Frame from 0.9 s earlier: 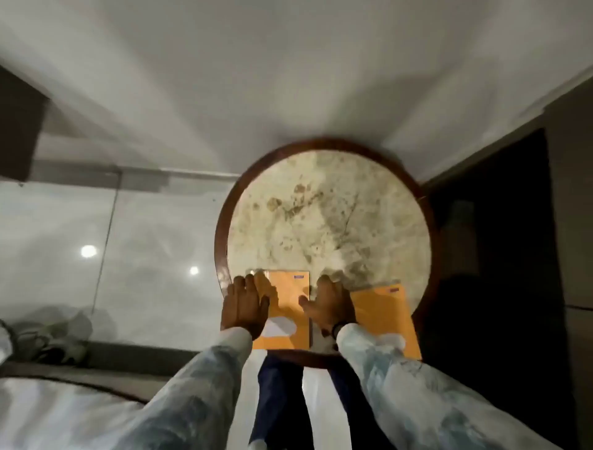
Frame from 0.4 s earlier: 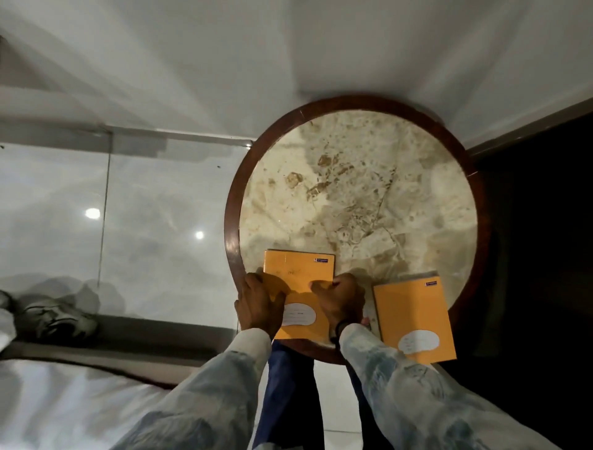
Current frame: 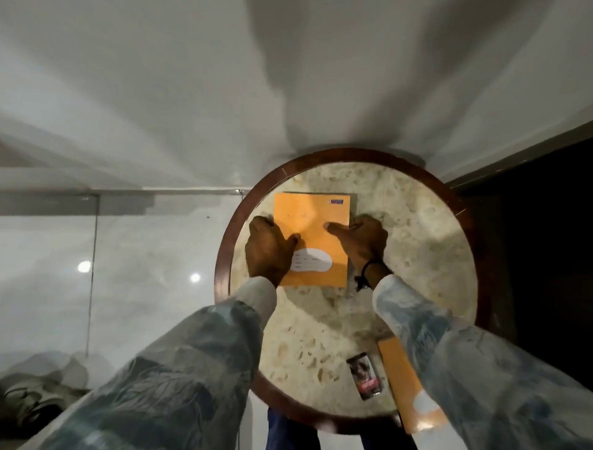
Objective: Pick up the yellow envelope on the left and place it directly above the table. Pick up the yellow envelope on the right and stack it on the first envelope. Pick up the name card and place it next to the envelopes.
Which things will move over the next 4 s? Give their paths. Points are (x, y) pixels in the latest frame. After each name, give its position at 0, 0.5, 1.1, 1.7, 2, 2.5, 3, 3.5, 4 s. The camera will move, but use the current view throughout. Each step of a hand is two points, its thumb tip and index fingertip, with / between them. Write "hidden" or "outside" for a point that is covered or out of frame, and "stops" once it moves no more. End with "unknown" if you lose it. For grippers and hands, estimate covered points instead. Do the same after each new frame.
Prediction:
yellow envelope with white label: (311, 239) (320, 223) (320, 223) (320, 223) hidden hidden hidden hidden hidden
yellow envelope with white label: (413, 383) (413, 383) (433, 377) (366, 244) (321, 226) (331, 222) (326, 219) (322, 221) (322, 221)
small black and red card pack: (365, 376) (365, 376) (365, 376) (365, 376) (365, 376) (365, 376) (365, 376) (365, 376) (389, 282)
left hand: (299, 235)/(272, 225) (329, 269)/(308, 260) (415, 381)/(396, 380) (343, 235)/(321, 234) (307, 227)/(282, 222) (318, 228)/(298, 216) (310, 225)/(287, 209) (341, 230)/(323, 197) (341, 234)/(324, 201)
right hand: (324, 223)/(347, 234) (379, 270)/(394, 264) (441, 392)/(466, 375) (372, 258)/(397, 248) (330, 242)/(355, 231) (348, 213)/(356, 206) (347, 218)/(354, 221) (359, 295)/(369, 282) (378, 288)/(394, 270)

